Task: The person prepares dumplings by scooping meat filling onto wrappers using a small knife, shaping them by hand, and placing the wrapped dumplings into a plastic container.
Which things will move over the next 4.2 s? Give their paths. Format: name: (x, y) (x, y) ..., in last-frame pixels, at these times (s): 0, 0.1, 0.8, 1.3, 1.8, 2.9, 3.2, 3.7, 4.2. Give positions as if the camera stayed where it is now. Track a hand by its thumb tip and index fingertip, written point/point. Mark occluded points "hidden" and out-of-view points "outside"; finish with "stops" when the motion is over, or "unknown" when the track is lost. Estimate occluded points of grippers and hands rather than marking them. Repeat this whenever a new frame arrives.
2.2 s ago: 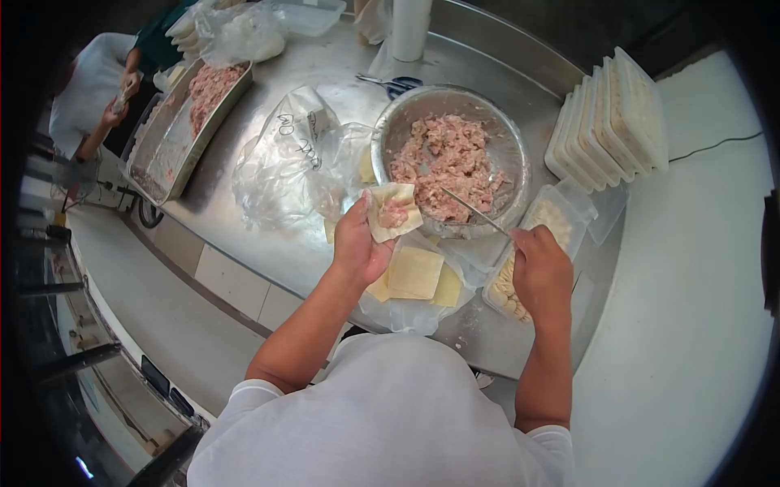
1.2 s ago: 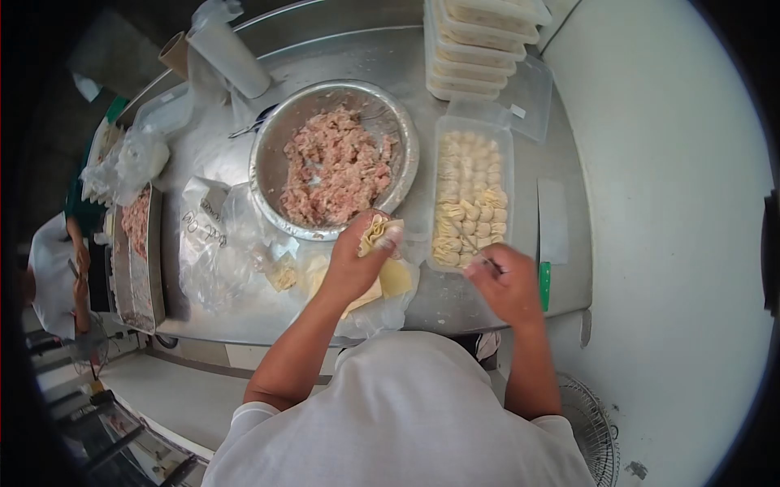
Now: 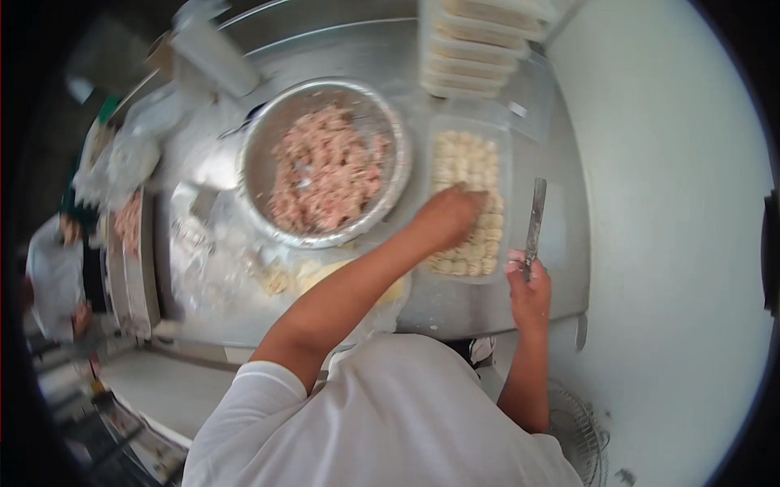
small metal knife: (534, 229) (500, 210) (346, 218) (372, 232) (323, 262) (341, 241) (328, 269) (322, 279) (397, 280)
yellow dumpling wrapper: hidden hidden hidden (339, 280) (320, 304) (298, 275) (290, 276) (269, 286) (322, 269)
left hand: (459, 219)/(479, 198) (444, 236)/(465, 214) (337, 295)/(335, 287) (357, 305)/(357, 294) (299, 298)/(304, 294) (271, 271)/(286, 255) (262, 267)/(283, 252) (230, 283)/(251, 258) (340, 274)/(335, 265)
right hand: (509, 267)/(511, 256) (506, 253)/(509, 235) (379, 212)/(367, 210) (392, 245)/(383, 233) (325, 303)/(331, 275) (374, 240)/(356, 232) (377, 276)/(357, 269) (374, 287)/(355, 278) (429, 297)/(427, 284)

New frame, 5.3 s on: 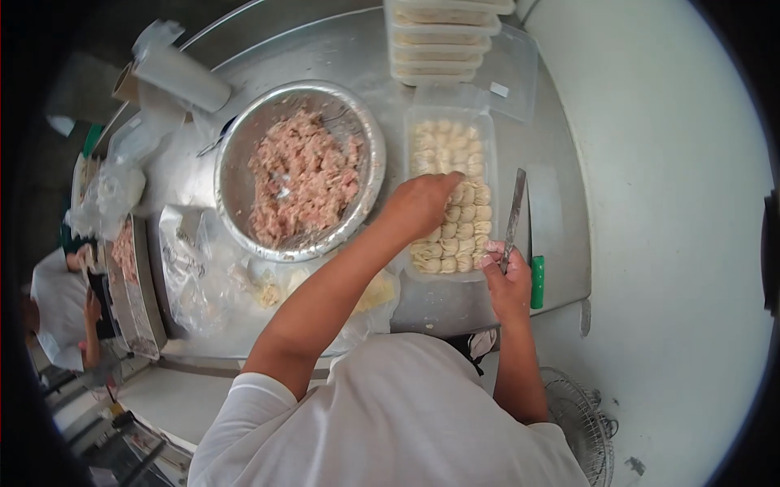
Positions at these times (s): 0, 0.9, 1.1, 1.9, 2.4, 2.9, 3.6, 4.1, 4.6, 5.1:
small metal knife: (513, 219) (317, 239) (319, 230) (318, 242) (288, 281) (289, 285) (312, 216) (288, 281) (365, 301) (473, 239)
yellow dumpling wrapper: hidden hidden hidden (255, 324) (251, 291) (253, 285) (247, 282) (244, 285) (311, 282) (409, 282)
left hand: (436, 205)/(454, 186) (369, 308)/(368, 305) (361, 303)/(365, 293) (254, 325)/(251, 328) (226, 291)/(240, 265) (230, 285)/(236, 268) (224, 286)/(231, 265) (215, 286)/(230, 261) (327, 292)/(316, 271) (418, 286)/(422, 256)
right hand: (484, 259)/(487, 244) (350, 227)/(347, 228) (349, 224)/(343, 219) (343, 241)/(333, 229) (334, 287)/(318, 280) (340, 292)/(316, 285) (351, 210)/(342, 205) (343, 289)/(320, 282) (420, 316)/(411, 303) (422, 284)/(423, 268)

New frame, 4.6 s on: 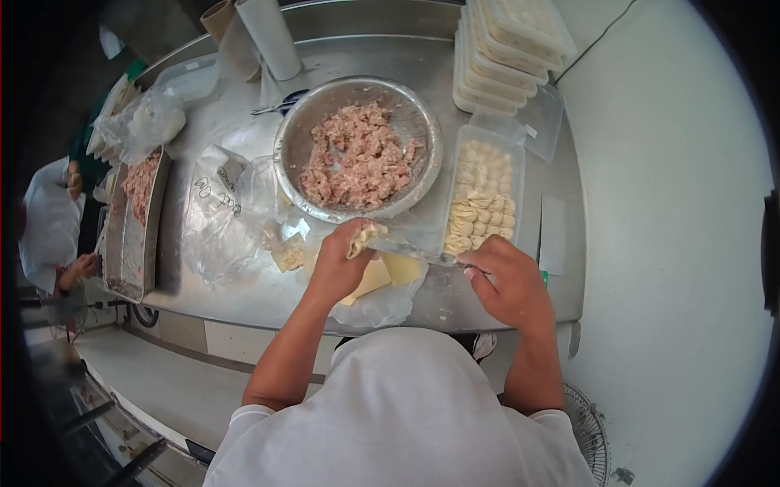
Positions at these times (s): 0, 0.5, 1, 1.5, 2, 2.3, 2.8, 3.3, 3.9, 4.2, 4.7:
small metal knife: (427, 254) (511, 227) (547, 234) (531, 227) (400, 190) (386, 201) (394, 200) (385, 244) (386, 229) (402, 209) (390, 241)
yellow dumpling wrapper: (364, 239) (459, 251) (475, 198) hidden hidden hidden hidden hidden hidden hidden hidden
yellow dumpling wrapper: hidden hidden hidden hidden hidden (359, 261) (314, 253) (352, 247) (318, 231) (316, 226) (336, 228)
left hand: (376, 253)/(374, 228) (469, 252)/(475, 229) (469, 202)/(481, 191) (464, 205)/(482, 198) (386, 286)/(386, 266) (377, 287)/(376, 271) (292, 245)/(302, 235) (323, 241)/(344, 228) (286, 222)/(316, 206) (284, 217)/(312, 202) (327, 224)/(336, 207)
right hand: (473, 273)/(467, 261) (469, 254)/(467, 246) (513, 253)/(518, 246) (508, 250)/(510, 247) (446, 196)/(436, 191) (427, 195)/(415, 194) (428, 201)/(413, 197) (428, 250)/(408, 243) (430, 231)/(404, 213) (436, 229)/(415, 212) (433, 261)/(414, 244)

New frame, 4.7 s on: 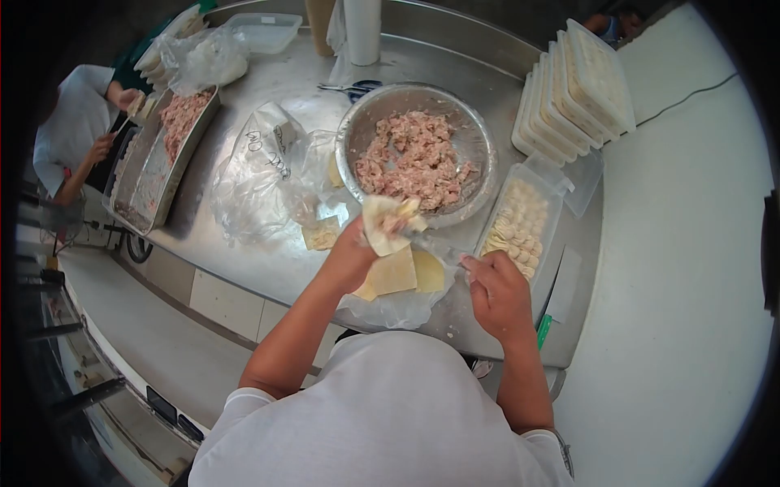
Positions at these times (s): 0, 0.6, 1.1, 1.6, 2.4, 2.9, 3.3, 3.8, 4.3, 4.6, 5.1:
small metal knife: (441, 250) (473, 202) (519, 234) (567, 274) (490, 216) (415, 203) (418, 184) (429, 211) (421, 246) (437, 222) (430, 217)
yellow dumpling wrapper: (391, 223) (389, 239) (478, 254) (532, 239) hidden hidden hidden hidden hidden hidden hidden
yellow dumpling wrapper: hidden hidden hidden hidden hidden hidden (394, 255) (354, 244) (368, 231) (348, 232) (361, 240)
left hand: (387, 217)/(395, 203) (409, 247)/(398, 232) (493, 259)/(496, 244) (531, 245)/(541, 238) (451, 283)/(469, 265) (400, 289)/(410, 275) (404, 281)/(409, 269) (332, 229)/(350, 225) (342, 214)/(366, 213) (322, 220)/(340, 211) (335, 228)/(354, 220)
right hand: (474, 279)/(463, 259) (496, 233)/(494, 225) (486, 268)/(481, 260) (539, 291)/(540, 283) (524, 244)/(515, 222) (461, 210)/(446, 203) (461, 203)/(443, 192) (467, 222)/(449, 212) (465, 267)/(452, 254) (473, 240)/(461, 231) (470, 232)/(456, 223)

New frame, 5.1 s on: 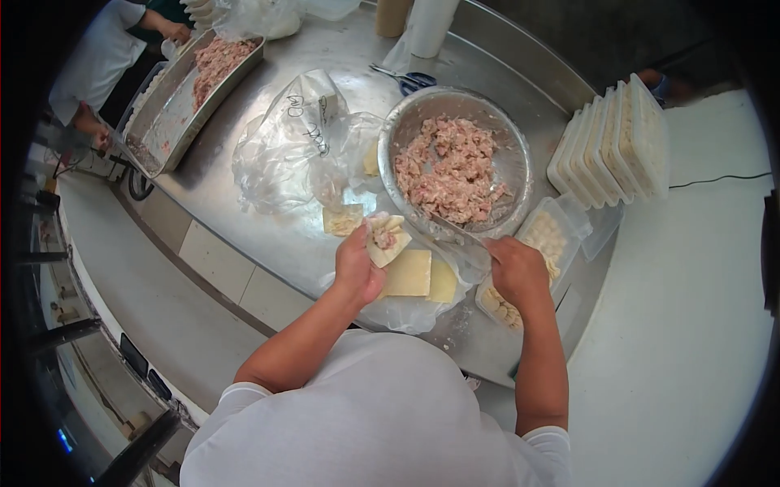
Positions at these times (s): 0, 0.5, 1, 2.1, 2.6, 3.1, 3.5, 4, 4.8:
small metal knife: (462, 233) (449, 254) (472, 292) (565, 337) (562, 267) (437, 200) (437, 210) (416, 251) (432, 250)
yellow dumpling wrapper: (386, 239) (414, 235) (425, 261) (552, 263) hidden hidden hidden hidden hidden
yellow dumpling wrapper: hidden hidden hidden hidden hidden (414, 260) (362, 223) (371, 229) (387, 229)
left hand: (363, 220)/(383, 215) (393, 198)/(423, 198) (432, 269)/(434, 253) (546, 265)/(558, 262) (531, 275)/(556, 270) (415, 285)/(424, 275) (345, 203)/(362, 200) (351, 207)/(375, 208) (362, 208)/(385, 206)
right hand: (497, 258)/(485, 244) (491, 288)/(486, 275) (507, 323)/(505, 311) (532, 337)/(534, 331) (554, 309)/(554, 297) (467, 223)/(457, 210) (467, 236)/(455, 220) (458, 286)/(447, 267) (464, 279)/(451, 262)

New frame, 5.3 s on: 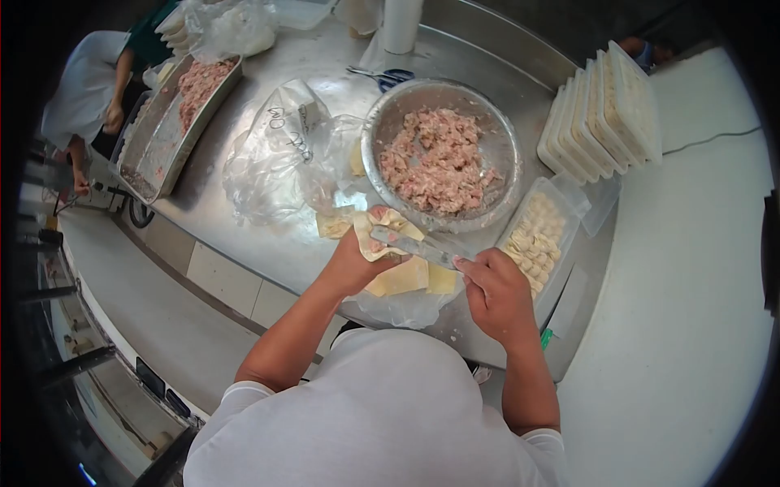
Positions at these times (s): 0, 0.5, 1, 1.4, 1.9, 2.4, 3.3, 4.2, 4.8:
small metal knife: (423, 250) (505, 278) (565, 300) (560, 309) (553, 265) (423, 195) (437, 225) (440, 258) (509, 272)
yellow dumpling wrapper: (383, 231) (429, 241) (516, 302) (544, 240) hidden hidden hidden hidden hidden
yellow dumpling wrapper: hidden hidden hidden hidden hidden hidden (357, 221) (391, 233) (447, 261)
left hand: (408, 258)/(401, 222) (452, 244)/(445, 245) (517, 304)/(537, 293) (539, 242)/(551, 238) (507, 265)/(529, 255) (417, 288)/(426, 272) (330, 205)/(353, 195) (410, 258)/(405, 217) (467, 255)/(469, 259)
right hand: (476, 280)/(462, 263) (493, 299)/(499, 291) (529, 305)/(526, 297) (528, 310)/(530, 304) (541, 295)/(542, 285) (455, 212)/(451, 211) (464, 247)/(457, 231) (477, 284)/(470, 267) (465, 298)/(464, 292)

